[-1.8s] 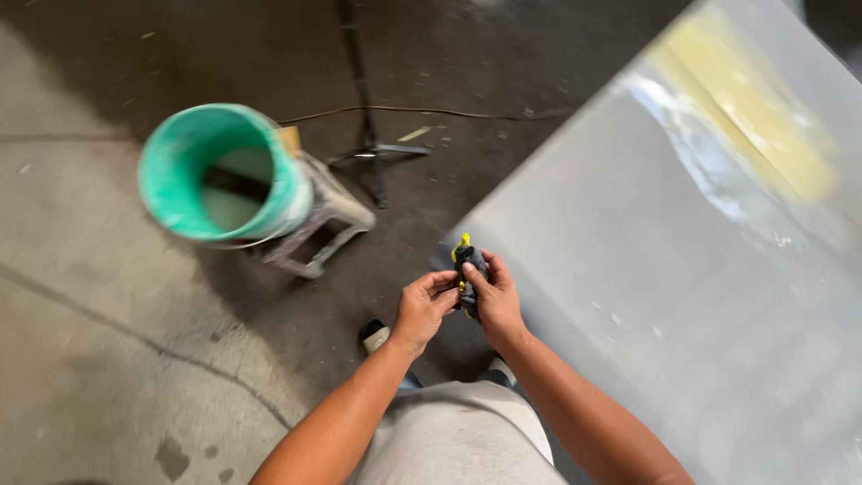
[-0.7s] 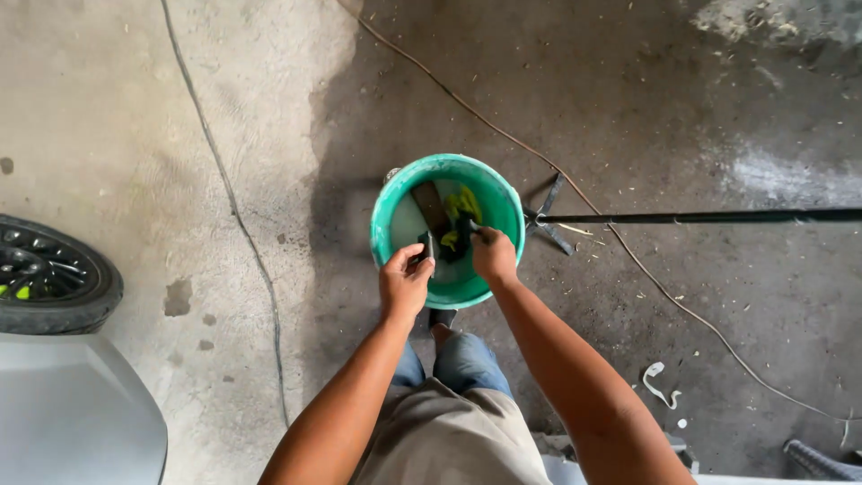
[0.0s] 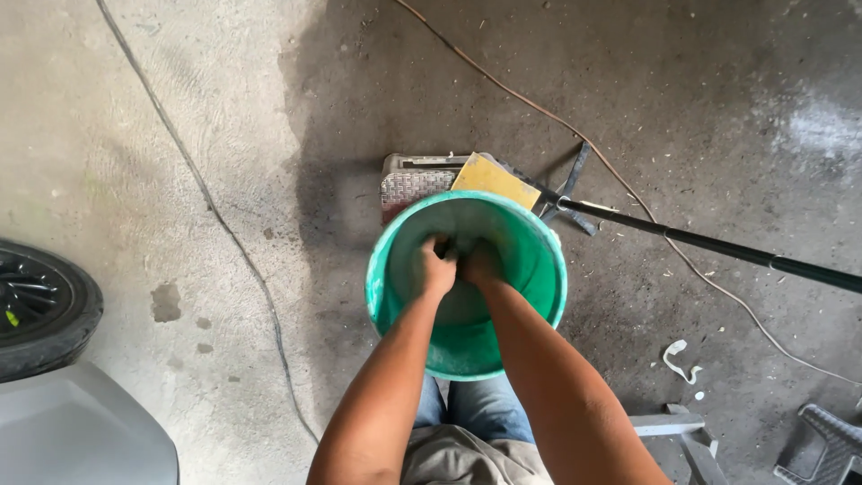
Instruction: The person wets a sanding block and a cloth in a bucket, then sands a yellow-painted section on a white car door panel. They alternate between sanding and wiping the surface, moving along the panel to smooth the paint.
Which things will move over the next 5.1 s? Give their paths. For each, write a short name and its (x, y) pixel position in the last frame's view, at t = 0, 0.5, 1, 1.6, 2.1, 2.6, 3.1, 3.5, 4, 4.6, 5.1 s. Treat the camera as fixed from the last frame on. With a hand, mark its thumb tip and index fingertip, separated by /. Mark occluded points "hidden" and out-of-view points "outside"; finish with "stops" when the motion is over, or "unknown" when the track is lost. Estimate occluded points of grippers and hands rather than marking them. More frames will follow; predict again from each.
small black sanding block: (442, 248) (432, 248) (430, 245) (429, 265) (441, 271) (450, 265) (502, 276) (727, 416) outside outside outside
yellow and grey cloth: (475, 261) (472, 268) (453, 260) (487, 301) (494, 283) (474, 279) (525, 302) (748, 464) outside outside outside
left hand: (453, 251)/(447, 238) (440, 247)/(440, 237) (441, 252)/(429, 243) (444, 259)/(451, 254) (450, 278)/(448, 263) (457, 279)/(459, 264) (501, 292)/(506, 275) (706, 426)/(715, 413) outside outside outside
right hand: (457, 264)/(468, 246) (493, 284)/(491, 281) (457, 254)/(464, 237) (522, 323)/(524, 300) (516, 264)/(509, 259) (489, 254)/(476, 252) (536, 287)/(537, 272) (758, 465)/(769, 456) outside outside outside

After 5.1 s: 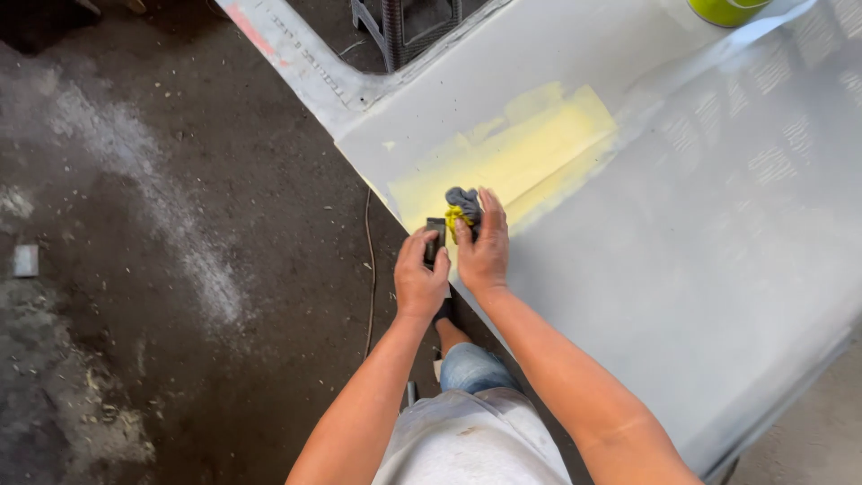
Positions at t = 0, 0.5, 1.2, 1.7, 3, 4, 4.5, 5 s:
small black sanding block: (435, 238) (385, 156) (337, 81) (380, 127) (403, 186) (358, 142) (375, 150) (398, 161)
yellow and grey cloth: (463, 213) (485, 80) (430, 72) (469, 193) (495, 201) stops
left hand: (444, 252)/(434, 234) (389, 169)/(382, 151) (339, 93)/(339, 77) (365, 140)/(380, 124) (376, 195)/(403, 181) (354, 171)/(373, 155) (360, 177)/(378, 160) (378, 184)/(398, 165)
right hand: (460, 224)/(472, 198) (464, 84)/(483, 67) (414, 97)/(418, 75) (446, 214)/(463, 192) (469, 215)/(490, 200) (464, 218)/(488, 200) stops

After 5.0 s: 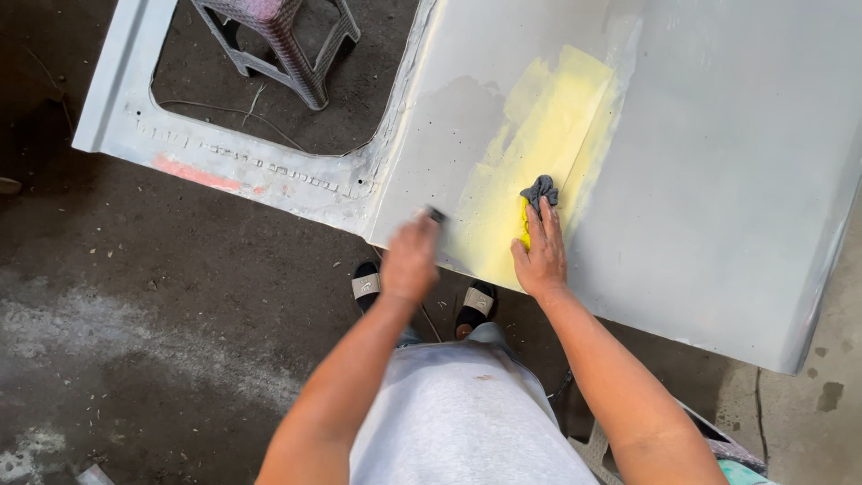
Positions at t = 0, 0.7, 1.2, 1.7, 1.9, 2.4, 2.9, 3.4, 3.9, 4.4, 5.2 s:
small black sanding block: (431, 221) (456, 233) (438, 207) (422, 187) (422, 203) (421, 148) (432, 131) (430, 118) (431, 142) (450, 175) (482, 226)
yellow and grey cloth: (537, 205) (535, 208) (544, 213) (507, 188) (499, 180) (496, 178) (497, 180) (497, 179) (498, 177) (498, 179) (527, 190)
left hand: (426, 253)/(434, 226) (443, 254)/(458, 237) (432, 232)/(442, 213) (418, 215)/(427, 191) (403, 224)/(415, 198) (403, 175)/(419, 146) (415, 163)/(429, 138) (413, 149)/(427, 122) (410, 171)/(426, 145) (421, 201)/(448, 181) (455, 233)/(477, 213)
right hand: (518, 240)/(532, 206) (528, 237)/(532, 208) (544, 235)/(547, 213) (506, 222)/(504, 195) (494, 211)/(495, 184) (490, 203)/(494, 175) (484, 215)/(490, 175) (488, 204)/(493, 176) (489, 202)/(494, 176) (489, 205)/(495, 177) (514, 213)/(534, 185)

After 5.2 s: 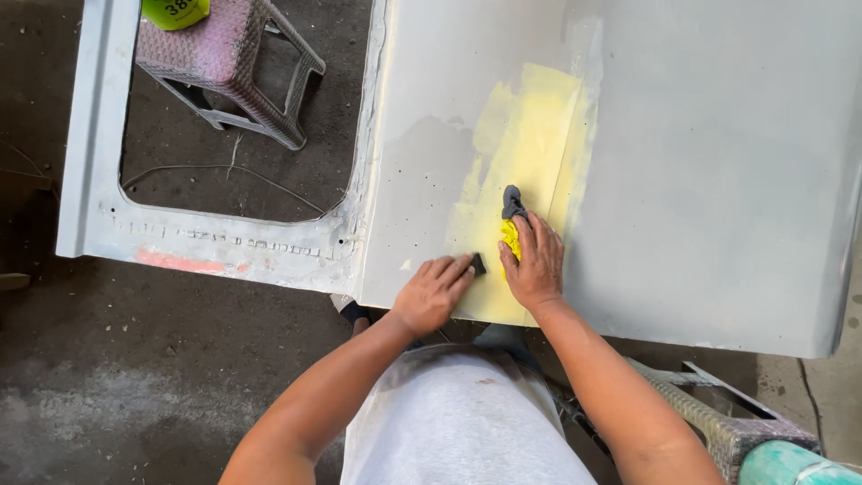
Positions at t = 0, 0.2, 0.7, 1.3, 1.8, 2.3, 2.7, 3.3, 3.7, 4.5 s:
small black sanding block: (473, 265) (445, 201) (454, 226) (414, 204) (410, 243) (453, 288) (409, 279) (494, 316) (462, 306) (438, 235)
yellow and grey cloth: (512, 222) (515, 223) (515, 221) (514, 221) (495, 217) (496, 219) (496, 219) (497, 224) (499, 224) (531, 247)
left hand: (447, 277)/(465, 253) (432, 232)/(448, 213) (435, 255)/(450, 232) (409, 247)/(427, 222) (402, 276)/(407, 252) (434, 310)/(448, 289) (403, 304)/(415, 283) (469, 338)/(479, 314) (447, 333)/(457, 309) (443, 273)/(455, 251)
right hand: (503, 246)/(518, 216) (503, 246)/(518, 216) (504, 249)/(519, 216) (504, 248)/(519, 217) (495, 251)/(497, 222) (497, 251)/(495, 224) (496, 254)/(497, 225) (496, 256)/(497, 224) (495, 258)/(497, 227) (533, 260)/(536, 239)

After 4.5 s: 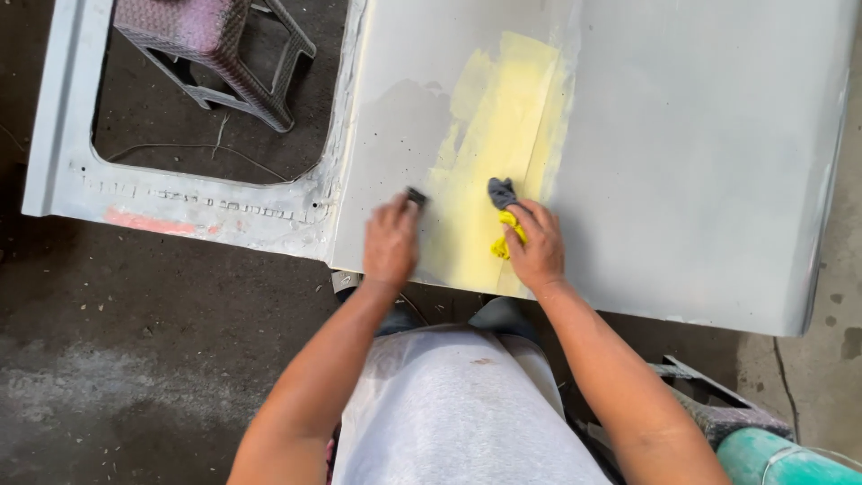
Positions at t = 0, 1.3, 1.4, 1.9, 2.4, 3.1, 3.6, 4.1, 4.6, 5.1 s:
small black sanding block: (414, 201) (413, 181) (447, 203) (486, 230) (493, 249) (499, 211) (513, 221) (514, 200) stops
yellow and grey cloth: (505, 214) (502, 213) (505, 213) (545, 215) stops
left hand: (418, 240)/(430, 217) (413, 219)/(426, 192) (433, 238)/(445, 213) (461, 247)/(475, 223) (469, 262)/(488, 241) (480, 239)/(497, 220) (493, 242)/(512, 223) (493, 230)/(512, 212) stops
right hand: (507, 228)/(510, 206) (499, 238)/(501, 214) (500, 238)/(503, 214) (541, 231)/(553, 207) stops

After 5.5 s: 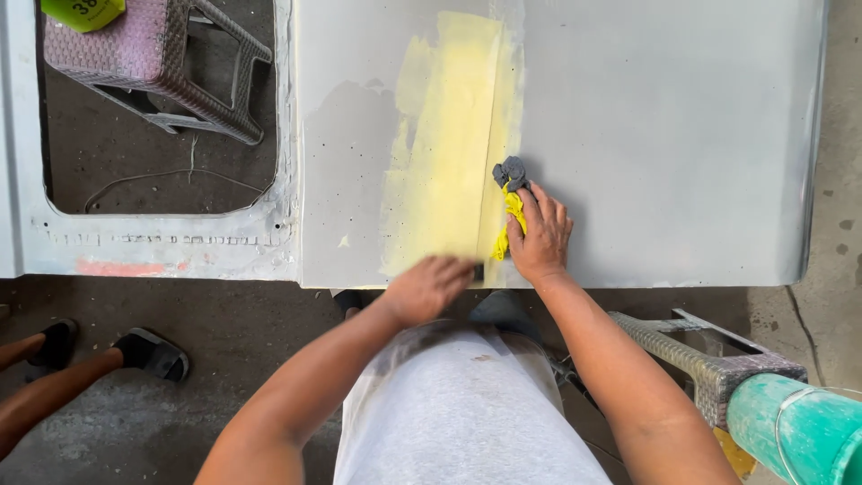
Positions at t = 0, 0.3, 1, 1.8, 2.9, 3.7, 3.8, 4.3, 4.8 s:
small black sanding block: (473, 272) (478, 216) (468, 278) (374, 255) (483, 278) (485, 269) (485, 276) (487, 243) (492, 217)
yellow and grey cloth: (512, 198) (512, 198) (510, 198) (421, 250) (509, 199) stops
left hand: (449, 287)/(469, 265) (462, 240)/(477, 220) (444, 289)/(461, 271) (368, 282)/(371, 257) (461, 289)/(478, 268) (462, 282)/(484, 264) (462, 285)/(485, 267) (465, 268)/(485, 243) (471, 255)/(488, 230)
right hand: (511, 220)/(521, 189) (509, 221)/(519, 190) (507, 219)/(512, 193) (426, 256)/(404, 241) (510, 224)/(509, 194) stops

